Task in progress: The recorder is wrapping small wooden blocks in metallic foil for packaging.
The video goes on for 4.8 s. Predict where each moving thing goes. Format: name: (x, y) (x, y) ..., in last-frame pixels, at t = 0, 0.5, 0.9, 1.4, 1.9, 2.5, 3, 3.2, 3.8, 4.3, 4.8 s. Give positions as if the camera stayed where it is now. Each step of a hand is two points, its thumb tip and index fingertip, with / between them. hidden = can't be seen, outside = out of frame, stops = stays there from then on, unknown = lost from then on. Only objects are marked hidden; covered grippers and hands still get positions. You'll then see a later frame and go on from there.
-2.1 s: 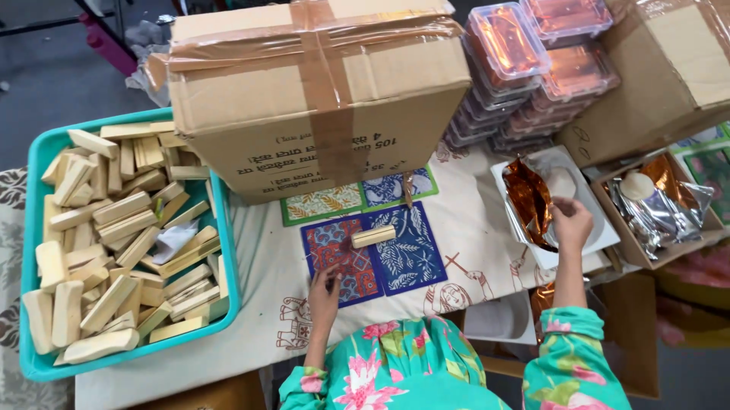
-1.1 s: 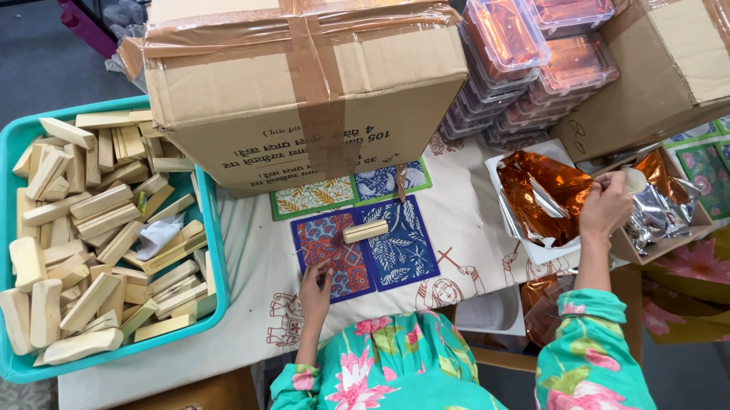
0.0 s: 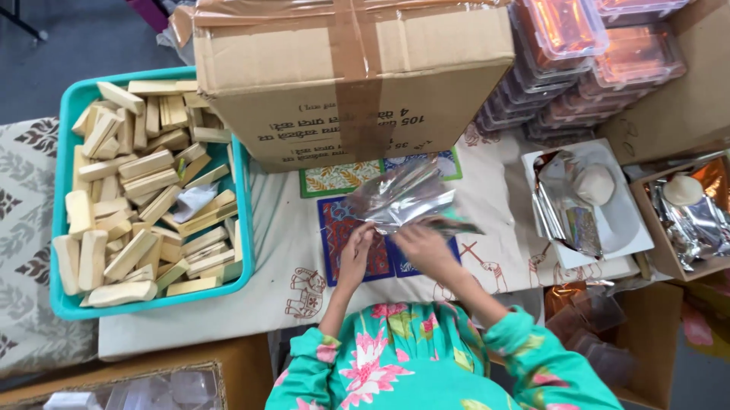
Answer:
copper and silver foil sheet: (401, 197) (389, 235) (385, 231) (366, 200) (354, 196) (380, 193) stops
small bundle of wooden blocks: hidden hidden hidden hidden (411, 220) (399, 211) (396, 230) (394, 225) stops
left hand: (369, 234)/(373, 223) (366, 231)/(347, 212) (359, 221)/(343, 206) (374, 223)/(371, 208) (384, 231)/(370, 206) (405, 242)/(406, 215) (386, 242)/(387, 221) (386, 238)/(386, 216) (388, 238)/(383, 216) (390, 245)/(388, 238) (388, 238)/(383, 234)
right hand: (407, 247)/(395, 234) (412, 232)/(417, 215) (415, 238)/(429, 219) (426, 201)/(429, 190) (412, 230)/(407, 210) (412, 225)/(415, 205) (401, 239)/(397, 219) (403, 236)/(394, 216) (405, 234)/(394, 211) (405, 236)/(397, 212) (401, 252)/(391, 209)

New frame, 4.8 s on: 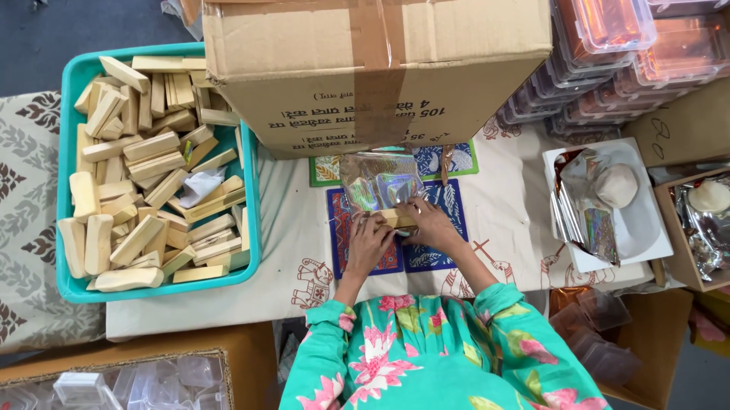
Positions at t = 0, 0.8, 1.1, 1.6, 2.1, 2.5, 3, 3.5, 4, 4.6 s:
left hand: (392, 232)/(388, 229) (389, 235)/(388, 217) (389, 234)/(386, 217) (390, 236)/(387, 220) (390, 232)/(388, 221) (400, 237)/(400, 217) (396, 231)/(396, 214) (393, 228)/(398, 211) (393, 221)/(389, 201) (397, 223)/(388, 200)
right hand: (406, 247)/(397, 204) (412, 232)/(405, 204) (415, 229)/(410, 199) (415, 234)/(408, 214) (413, 233)/(406, 215) (414, 230)/(407, 217) (409, 220)/(405, 202) (409, 233)/(405, 214) (408, 223)/(402, 200) (412, 181)/(421, 161)

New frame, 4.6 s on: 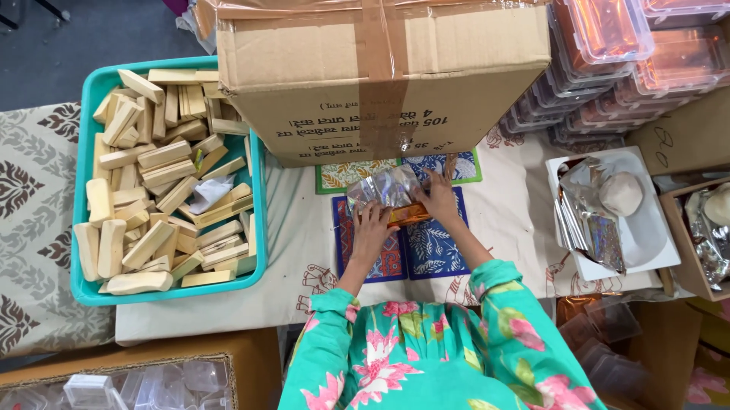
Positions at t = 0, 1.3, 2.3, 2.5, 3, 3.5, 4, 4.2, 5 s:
copper and silver foil sheet: (387, 196) (387, 199) (389, 208) (390, 208) (390, 211) (392, 213) (397, 216) (399, 215) (394, 211)
left hand: (398, 229)/(390, 206) (395, 230)/(387, 210) (371, 210)/(363, 208) (369, 203)/(362, 203) (384, 215)/(374, 193) (383, 215)/(376, 198) (391, 234)/(387, 208) (389, 226)/(386, 212) (384, 208)/(378, 207)
right hand: (413, 187)/(423, 168) (411, 213)/(416, 200) (407, 233)/(401, 207) (407, 233)/(401, 207) (405, 237)/(401, 208) (402, 228)/(411, 176) (405, 224)/(406, 206) (410, 220)/(406, 198) (408, 214)/(407, 201)

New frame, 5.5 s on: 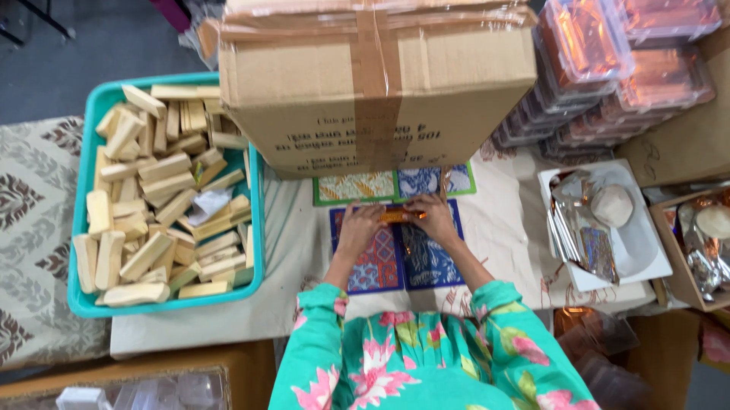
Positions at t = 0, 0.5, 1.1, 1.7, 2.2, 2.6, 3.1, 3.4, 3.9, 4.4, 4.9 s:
copper and silver foil sheet: (395, 215) (386, 210) (391, 211) (393, 213) (398, 188) (395, 182) (394, 178) (393, 176) (383, 174) (389, 173) (387, 180)
left hand: (385, 227)/(383, 208) (382, 219)/(381, 205) (384, 222)/(379, 201) (386, 225)/(383, 201) (389, 192)/(380, 185) (380, 172)/(372, 174) (375, 168)/(365, 172) (381, 180)/(377, 173) (385, 189)/(388, 179) (384, 184)/(386, 174) (357, 233)/(352, 216)
right hand: (404, 219)/(406, 207) (404, 211)/(401, 203) (399, 220)/(400, 206) (408, 221)/(403, 202) (414, 186)/(410, 177) (414, 174)/(414, 171) (414, 162)/(420, 164) (413, 161)/(419, 166) (405, 177)/(412, 163) (403, 190)/(394, 168) (382, 224)/(393, 197)

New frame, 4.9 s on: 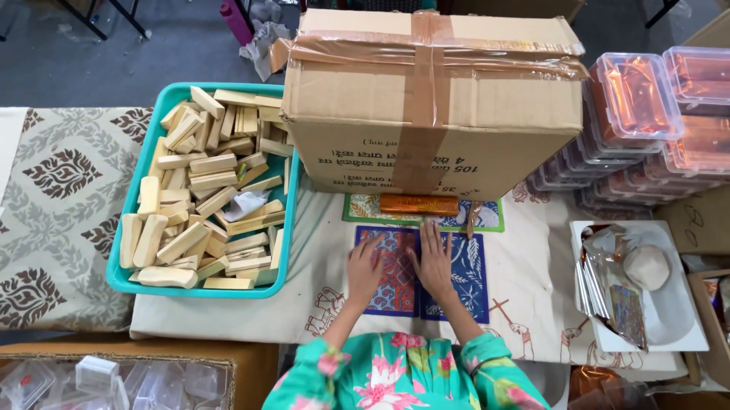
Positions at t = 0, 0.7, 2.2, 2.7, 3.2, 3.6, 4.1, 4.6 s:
pale wooden block: hidden hidden (395, 264) (414, 276) (412, 268) stops
pale wooden block: hidden hidden (415, 270) (452, 256) (432, 261) (439, 251) (426, 246) (430, 245)
left hand: (384, 253)/(381, 236) (230, 176)/(232, 156) (409, 264)/(405, 254) (415, 262)/(407, 245) (407, 260)/(396, 239) (264, 234)/(263, 234) (259, 195)/(257, 189) (256, 195)/(255, 185)
right hand: (408, 248)/(423, 224) (407, 256)/(422, 230) (412, 274)/(412, 258) (444, 253)/(445, 249) (430, 266)/(439, 251) (434, 258)/(447, 243) (434, 259)/(442, 243) (439, 254)/(444, 244)

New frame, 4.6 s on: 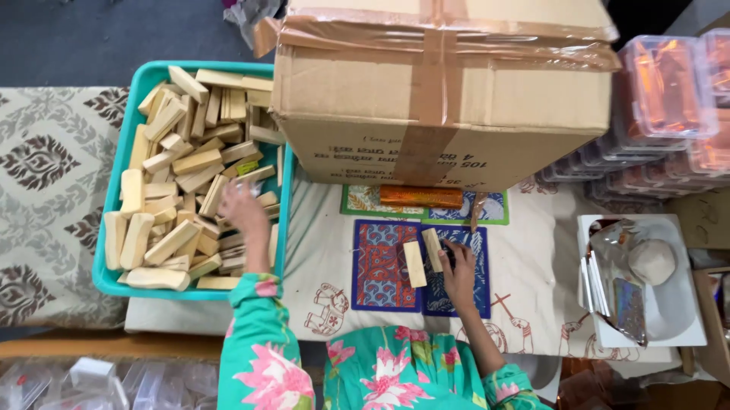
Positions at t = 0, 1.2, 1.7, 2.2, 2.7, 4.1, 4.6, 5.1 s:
pale wooden block: (415, 264) (415, 264) (415, 264) (415, 264) (419, 270) (423, 283) (426, 296) (426, 296)
pale wooden block: (433, 249) (437, 266) (439, 252) (432, 257) hidden hidden hidden (431, 272)
crumpled white cloth: (245, 191) (422, 249) (498, 253) (429, 236) (440, 252) (428, 259) (424, 257) (438, 255)
left hand: (246, 192)/(245, 180) (424, 260)/(414, 236) (436, 291)/(433, 267) (385, 282)/(385, 272) (425, 267)/(425, 250) (421, 252)/(417, 249) (363, 245)/(355, 243) (435, 278)/(423, 261)
right hand: (441, 252)/(446, 241) (443, 257)/(438, 247) (503, 256)/(487, 238) (427, 250)/(439, 231) (452, 249)/(445, 254) (427, 261)/(432, 246) (432, 254)/(430, 245) (445, 252)/(437, 258)

